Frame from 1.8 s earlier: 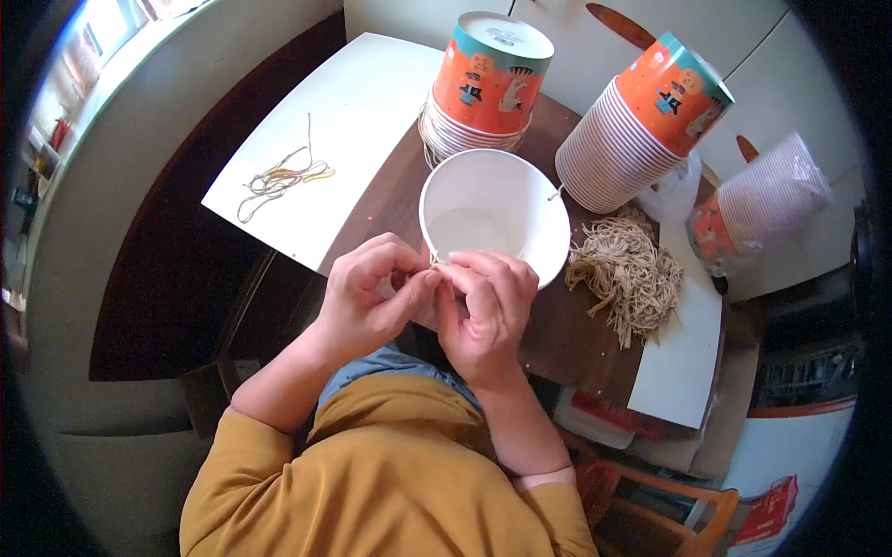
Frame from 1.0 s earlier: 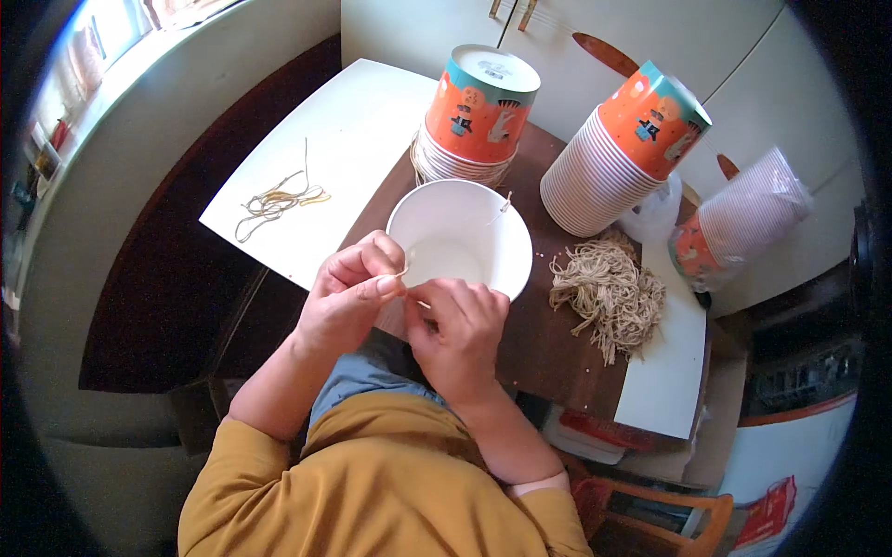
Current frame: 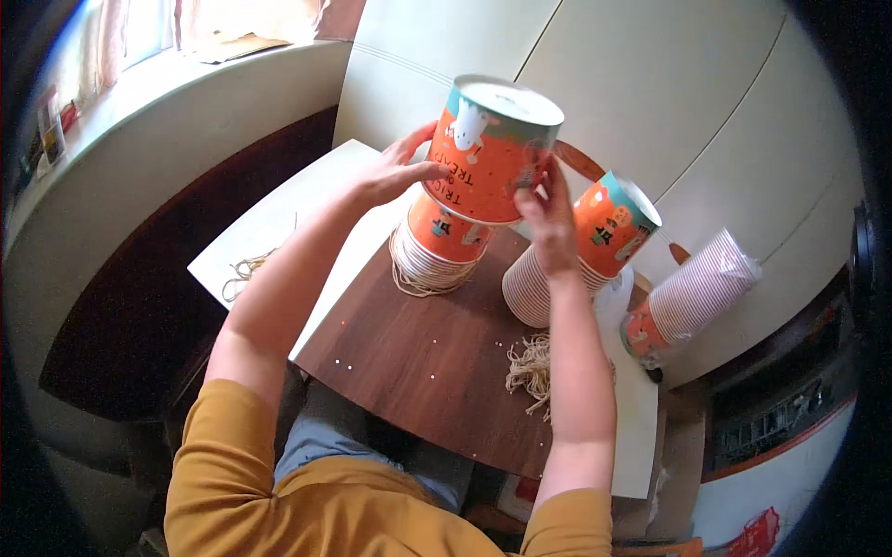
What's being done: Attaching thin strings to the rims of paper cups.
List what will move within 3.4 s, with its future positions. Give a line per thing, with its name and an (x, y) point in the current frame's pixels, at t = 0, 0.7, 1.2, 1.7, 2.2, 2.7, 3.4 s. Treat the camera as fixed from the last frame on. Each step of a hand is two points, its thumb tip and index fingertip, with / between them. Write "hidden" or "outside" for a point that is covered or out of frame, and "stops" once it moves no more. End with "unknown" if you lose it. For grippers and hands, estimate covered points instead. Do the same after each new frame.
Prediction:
orange Halloween paper cup: (492, 150) (464, 206) stops
orange Halloween paper cup: (615, 223) (615, 223) (615, 223) (610, 230) (651, 201) (538, 317) (504, 362)
left hand: (456, 172)/(447, 127) (418, 289)/(419, 252) (455, 410)/(458, 394) (487, 372)/(489, 356) (468, 370)/(471, 359) (490, 313)/(481, 265) (499, 462)/(548, 428)
right hand: (522, 195)/(549, 157) (548, 345)/(549, 345) (584, 334)/(586, 334) (616, 210)/(632, 199) (687, 170)/(693, 174) (551, 368)/(542, 352) (584, 332)/(585, 334)

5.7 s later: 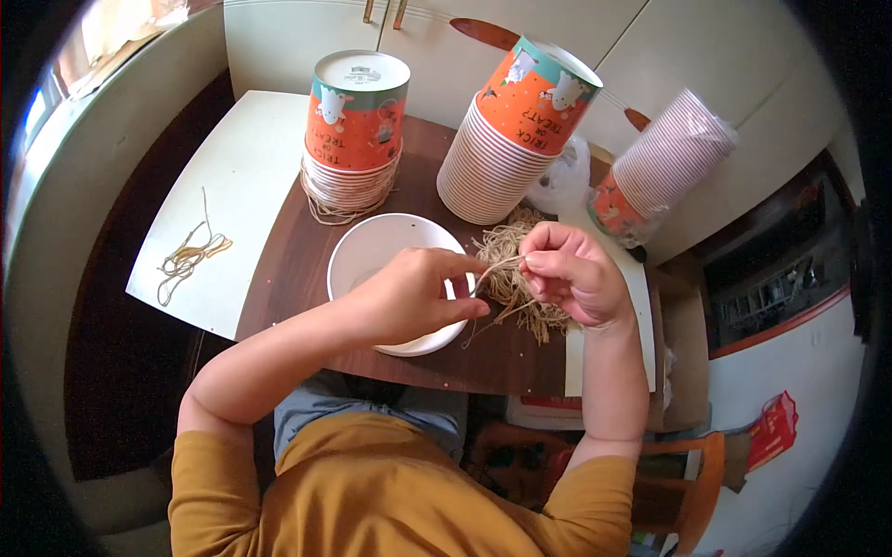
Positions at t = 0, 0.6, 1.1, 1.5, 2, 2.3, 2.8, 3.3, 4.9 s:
orange Halloween paper cup: (399, 283) (399, 283) (404, 282) (416, 302) (423, 314) stops
thin beige string: (495, 267) (456, 337) (468, 301) (499, 324) (381, 294) (373, 291) (381, 292) (374, 293) (363, 289)
left hand: (479, 306)/(482, 280) (410, 272)/(390, 272) (389, 217)/(401, 197) (360, 287)/(359, 259) (350, 294)/(354, 283) (348, 298)/(356, 286) (348, 300)/(355, 287) (360, 304)/(359, 292) (348, 295)/(352, 284)
right hand: (533, 252)/(528, 257) (427, 275)/(422, 226) (476, 271)/(482, 266) (494, 281)/(493, 278) (391, 298)/(395, 301) (385, 294)/(388, 297) (386, 290)/(388, 296) (381, 296)/(381, 298) (371, 286)/(374, 295)

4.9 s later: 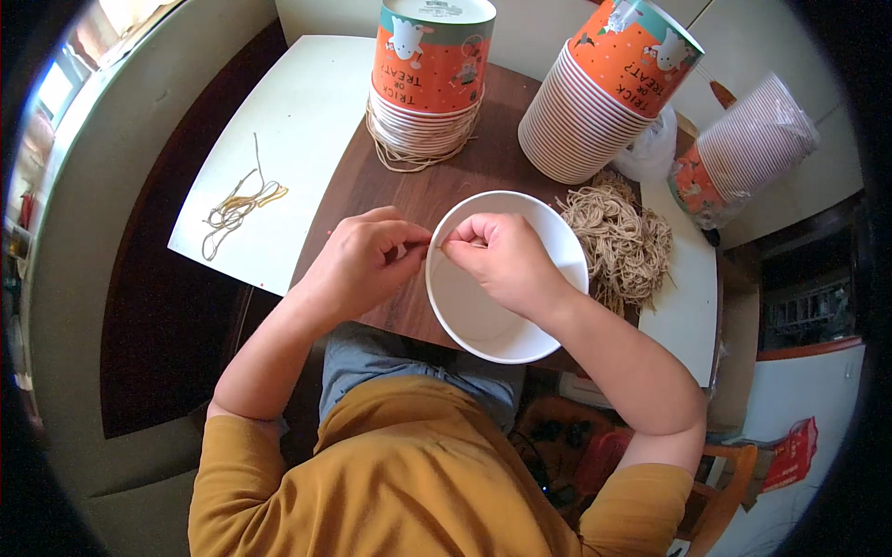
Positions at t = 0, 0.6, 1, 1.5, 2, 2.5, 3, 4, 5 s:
orange Halloween paper cup: (505, 278) (507, 280) (510, 246) (510, 243) (510, 234) (508, 233) (514, 231) (478, 198) (470, 198)
thin beige string: (438, 246) (436, 248) (448, 261) (422, 266) (416, 281) (431, 274) (446, 250) (471, 286) (457, 273)
left hand: (421, 253)/(426, 241) (421, 255)/(426, 244) (429, 269)/(425, 261) (393, 273)/(396, 275) (388, 273)/(391, 273) (416, 291)/(413, 252) (417, 290)/(414, 262) (448, 290)/(453, 289) (448, 271)/(448, 257)
right hand: (447, 244)/(449, 254) (441, 243)/(443, 256) (451, 254)/(443, 253) (467, 322)/(472, 257) (486, 310)/(496, 298) (488, 307)/(500, 306) (493, 303)/(508, 306) (463, 304)/(454, 284) (478, 268)/(479, 259)

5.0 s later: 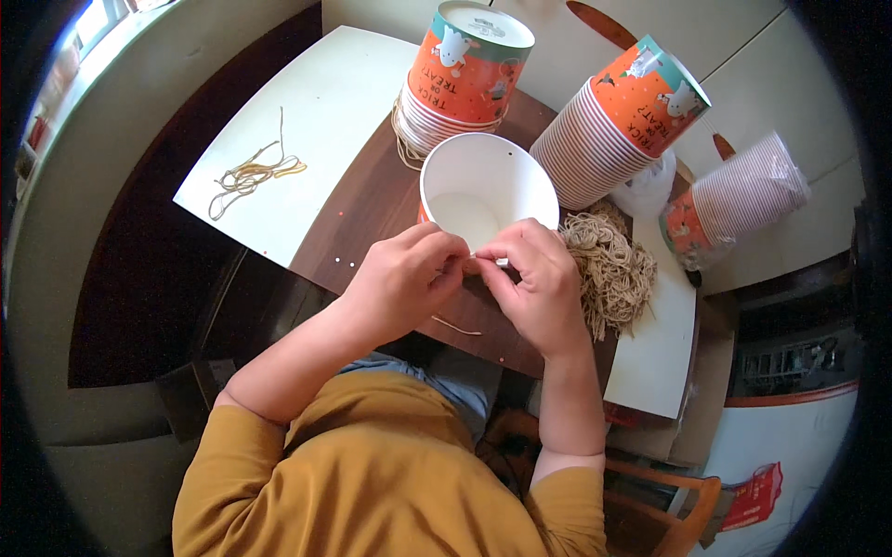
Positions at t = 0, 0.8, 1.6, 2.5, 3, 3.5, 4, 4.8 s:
orange Halloween paper cup: (488, 199) (479, 201) (474, 204) (471, 204) (469, 201) (479, 204) stops
thin beige string: (466, 265) (455, 259) (449, 246) (444, 258) (416, 267) (423, 283) (414, 284) (420, 295)
left hand: (457, 262)/(459, 249) (445, 262)/(455, 246) (441, 257)/(445, 246) (428, 271)/(438, 256) (395, 275)/(395, 264) (407, 290)/(409, 288) (434, 285)/(436, 282) (396, 289)/(410, 297)
right hand: (486, 263)/(489, 254) (456, 269)/(477, 239) (454, 263)/(461, 251) (455, 270)/(453, 258) (439, 274)/(438, 262) (448, 282)/(446, 264) (453, 285)/(454, 274) (448, 293)/(448, 276)

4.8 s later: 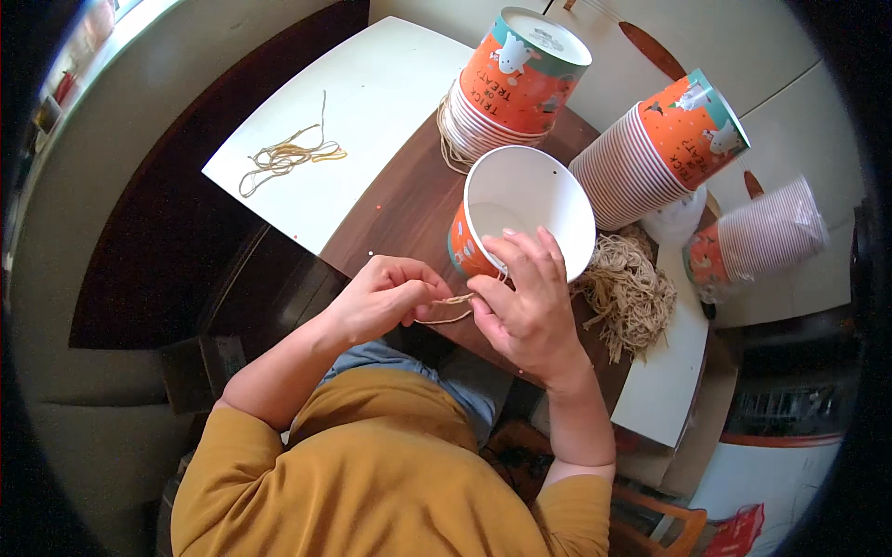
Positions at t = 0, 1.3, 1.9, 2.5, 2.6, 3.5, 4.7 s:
orange Halloween paper cup: (525, 216) (523, 221) (524, 225) (489, 237) (484, 230) (517, 272) (517, 272)
thin beige string: (454, 299) (457, 323) (471, 334) (545, 350) (555, 308) (504, 247) (446, 204)
left hand: (431, 291)/(443, 301) (442, 335)/(441, 329) (446, 380)/(399, 381) (522, 393)/(507, 385) (530, 381)/(518, 371) (509, 217)/(512, 256) (418, 204)/(429, 196)
right hand: (482, 301)/(485, 285) (466, 327)/(469, 316) (497, 305)/(497, 293) (525, 387)/(548, 308) (524, 379)/(528, 327) (503, 255)/(491, 223) (459, 203)/(463, 212)

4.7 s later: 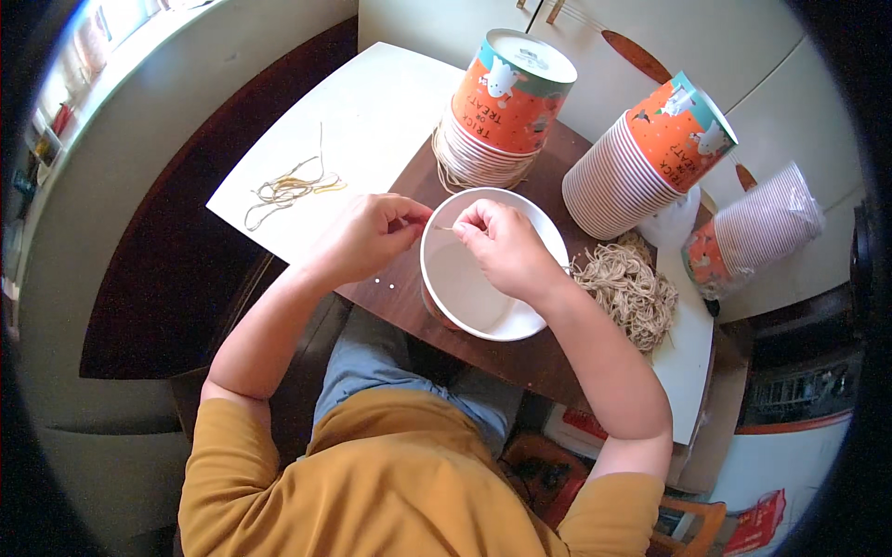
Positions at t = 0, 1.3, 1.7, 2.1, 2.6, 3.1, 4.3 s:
orange Halloween paper cup: (492, 265) (492, 265) (492, 265) (492, 265) (492, 265) (492, 265) (511, 255)
thin beige string: (446, 228) (573, 280) (484, 275) (478, 276) (572, 281) (570, 280) (462, 312)
left hand: (419, 230)/(429, 222) (444, 278)/(443, 269) (457, 282)/(457, 265) (464, 285)/(466, 277) (432, 276)/(437, 265) (439, 277)/(441, 268) (463, 314)/(470, 307)
right hand: (459, 227)/(463, 236) (470, 268)/(472, 273) (489, 279)/(488, 280) (485, 284)/(489, 276) (469, 271)/(468, 276) (458, 270)/(458, 275) (472, 318)/(481, 304)

